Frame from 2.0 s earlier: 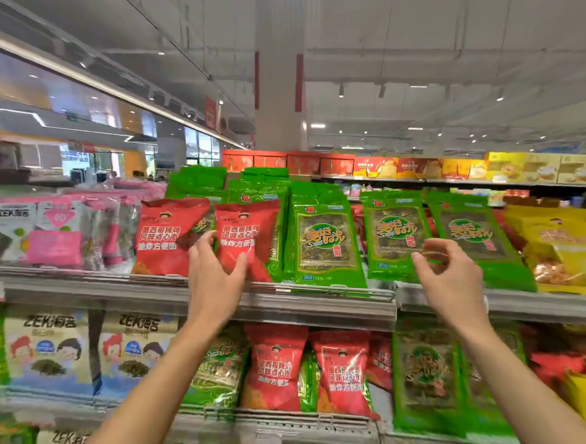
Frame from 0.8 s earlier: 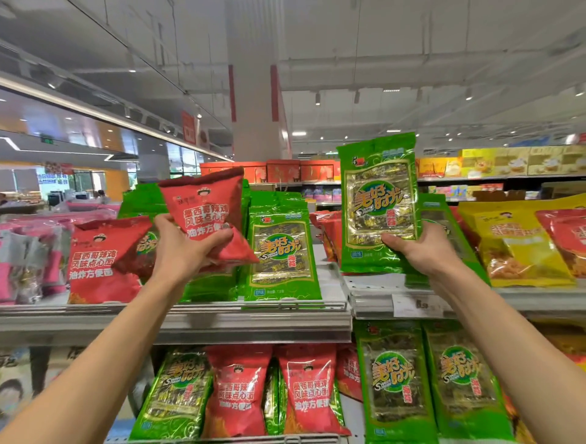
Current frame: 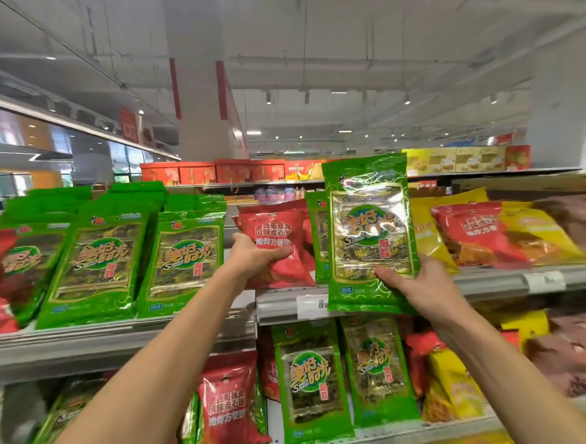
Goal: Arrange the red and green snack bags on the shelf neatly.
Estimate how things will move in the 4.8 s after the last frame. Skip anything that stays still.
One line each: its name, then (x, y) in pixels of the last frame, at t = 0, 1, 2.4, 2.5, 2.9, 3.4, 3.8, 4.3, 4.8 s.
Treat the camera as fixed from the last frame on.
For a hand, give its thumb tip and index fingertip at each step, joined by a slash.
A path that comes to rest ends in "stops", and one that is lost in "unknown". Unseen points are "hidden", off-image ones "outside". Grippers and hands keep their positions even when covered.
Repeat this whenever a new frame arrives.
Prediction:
red noodle snack bag: (277, 243) (291, 246) stops
green seaweed pack: (369, 233) (187, 221) (86, 269) stops
red noodle snack bag: (6, 279) (6, 279) (7, 278) (7, 278) outside (79, 222) (235, 221) (251, 236) (293, 219)
green seaweed pack: (318, 233) (318, 233) (318, 233) (318, 233) (318, 233) (318, 233) (318, 233) (347, 241) (405, 193)
left hand: (293, 248)/(261, 241) (112, 311)/(88, 314) outside outside outside (70, 247)/(68, 233) (262, 244)/(243, 237) (285, 251)/(259, 241) (326, 233)/(304, 223)
right hand: (374, 270)/(387, 261) (186, 257)/(209, 244) (100, 280)/(129, 278) (114, 279)/(137, 280) (130, 280)/(145, 280) (234, 260)/(240, 261) (358, 238)/(373, 234) (338, 246)/(364, 245) (393, 216)/(423, 219)

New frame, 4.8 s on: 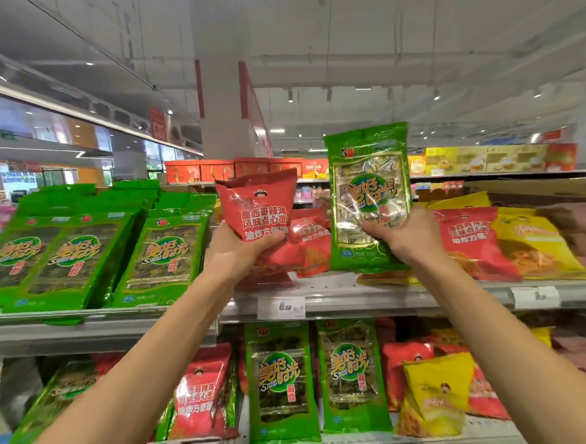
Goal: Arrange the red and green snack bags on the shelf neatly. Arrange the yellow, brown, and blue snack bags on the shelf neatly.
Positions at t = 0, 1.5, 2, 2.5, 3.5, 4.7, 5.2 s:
red noodle snack bag: (261, 220) (330, 245) stops
green seaweed pack: (370, 197) (203, 224) (20, 228) (15, 253) (8, 254) stops
red noodle snack bag: (472, 243) hidden hidden hidden hidden (462, 241) (449, 237)
left hand: (285, 235)/(267, 224) (88, 298)/(79, 299) outside outside (45, 279)/(49, 274) (431, 242)/(367, 237) (419, 245)/(408, 254)
right hand: (360, 220)/(395, 224) (168, 259)/(191, 248) outside/(16, 259) outside/(33, 269) (98, 275)/(125, 269) (463, 242)/(474, 248) (443, 244)/(452, 232)

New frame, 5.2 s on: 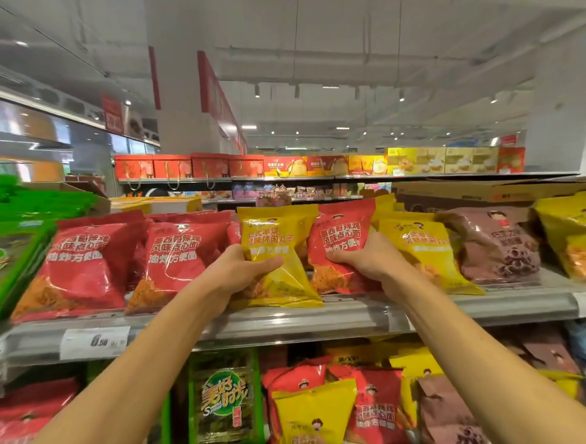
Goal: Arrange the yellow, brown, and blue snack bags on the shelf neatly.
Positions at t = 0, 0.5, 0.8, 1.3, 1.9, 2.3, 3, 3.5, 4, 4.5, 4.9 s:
yellow snack bag: (277, 255) (331, 245) (347, 245) (345, 248) stops
red noodle snack bag: (342, 245) (431, 219) (435, 234) (324, 227) (264, 253) (263, 259) stops
brown chocolate snack bag: (496, 244) (496, 244) (496, 244) (496, 244) (496, 244) (496, 244) (496, 244) (500, 246) (507, 229) outside outside
yellow snack bag: (568, 236) (568, 236) (568, 236) (568, 236) (568, 236) (568, 236) (568, 236) (572, 236) (580, 221) outside outside
left hand: (285, 258)/(278, 268) (340, 252)/(334, 253) (358, 252)/(353, 262) (256, 263)/(246, 269) (224, 305)/(211, 307) (282, 284)/(274, 292) (532, 262)/(504, 255) (531, 251)/(508, 247) (542, 237)/(500, 220) outside/(552, 231) outside/(550, 235)
right hand: (323, 255)/(341, 241) (415, 228)/(428, 227) (423, 244)/(431, 237) (307, 240)/(321, 232) (240, 266)/(263, 258) (305, 256)/(326, 238) outside outside/(585, 247) outside outside outside

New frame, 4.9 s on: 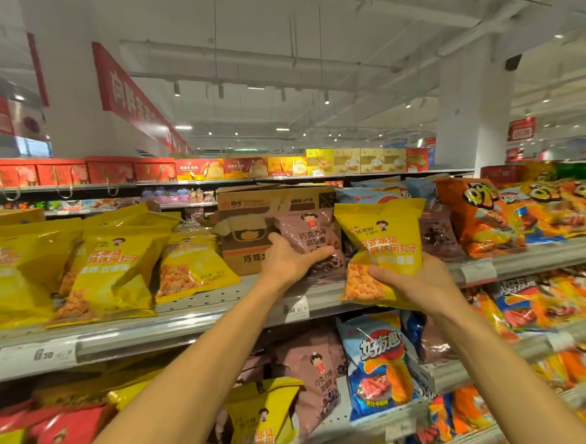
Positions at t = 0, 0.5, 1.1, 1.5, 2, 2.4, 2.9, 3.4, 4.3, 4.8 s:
yellow snack bag: (381, 252) (274, 227) (198, 236) (200, 252) (186, 254) (179, 256) stops
blue chip bag: (378, 227) (378, 227) (378, 227) (378, 227) (378, 227) (378, 227) (378, 227) (378, 228) (407, 207) (442, 219)
brown chocolate snack bag: (441, 235) (441, 235) (441, 235) (441, 235) (441, 235) (441, 235) (441, 235) (436, 232) (479, 204) (528, 209)
left hand: (332, 246)/(283, 239) (195, 294)/(168, 297) (162, 312)/(151, 306) (161, 310)/(150, 304) (163, 306)/(153, 303) (237, 275)/(236, 274) (414, 250)/(399, 238) (411, 243)/(364, 238) (427, 216)/(416, 218) (462, 231)/(455, 233)
right hand: (368, 271)/(381, 259) (254, 251)/(270, 238) (172, 256)/(198, 244) (174, 267)/(195, 266) (154, 270)/(190, 277) (281, 262)/(291, 259) (471, 261)/(475, 263) (431, 229)/(445, 239) (470, 216)/(475, 207) (522, 219)/(523, 212)

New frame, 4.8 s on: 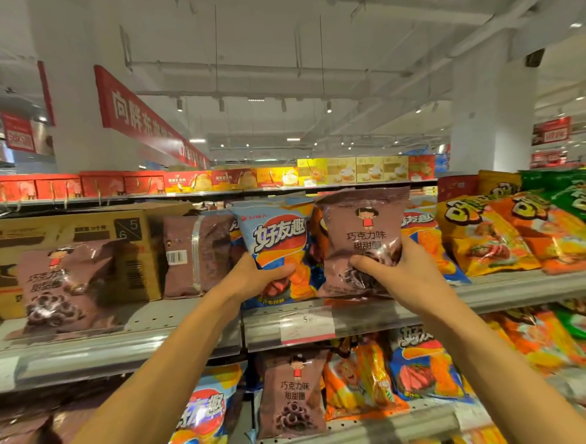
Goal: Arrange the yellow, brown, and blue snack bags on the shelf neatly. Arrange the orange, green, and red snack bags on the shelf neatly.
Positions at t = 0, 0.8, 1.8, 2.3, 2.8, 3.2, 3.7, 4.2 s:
brown chocolate snack bag: (363, 242) (214, 238) (174, 271) stops
orange potato stick bag: (357, 241) (357, 241) (357, 241) (357, 241) (357, 248) (361, 247) (398, 234) (427, 236)
blue chip bag: (427, 243) (427, 243) (427, 243) (427, 243) (419, 242) (412, 235) (490, 223) (552, 216)
left hand: (294, 267)/(287, 269) (150, 310)/(131, 322) (227, 281)/(227, 289) (377, 259)/(336, 244) (389, 255)/(337, 249) (394, 255)/(355, 262) (423, 247)/(397, 243) (450, 242)/(414, 238)
right hand: (349, 256)/(368, 244) (193, 259)/(228, 237) (249, 273)/(258, 270) (446, 251)/(454, 247) (400, 245)/(409, 249) (403, 248)/(412, 251) (478, 236)/(488, 236) (544, 234)/(547, 222)

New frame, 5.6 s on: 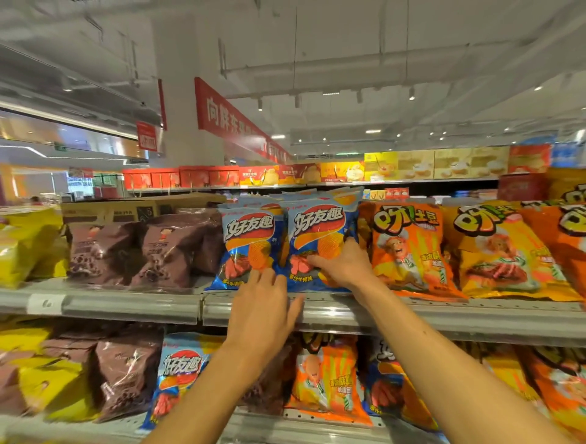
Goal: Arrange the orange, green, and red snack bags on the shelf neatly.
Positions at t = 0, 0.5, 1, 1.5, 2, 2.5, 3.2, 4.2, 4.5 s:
yellow potato stick bag: (502, 252) (502, 252) (502, 252) (513, 249) (520, 247) (515, 242) outside outside outside
orange potato stick bag: (568, 243) (568, 243) (568, 243) (581, 253) outside outside outside (516, 223) (480, 249)
left hand: (302, 290)/(283, 286) (316, 283)/(301, 284) (510, 265)/(488, 256) (547, 252)/(487, 258) (542, 253)/(514, 264) (537, 251)/(504, 267) outside (501, 306)/(465, 299) (488, 297)/(457, 301)
right hand: (303, 255)/(332, 249) (343, 263)/(364, 247) outside outside outside outside outside (536, 236)/(556, 224) (494, 250)/(508, 247)

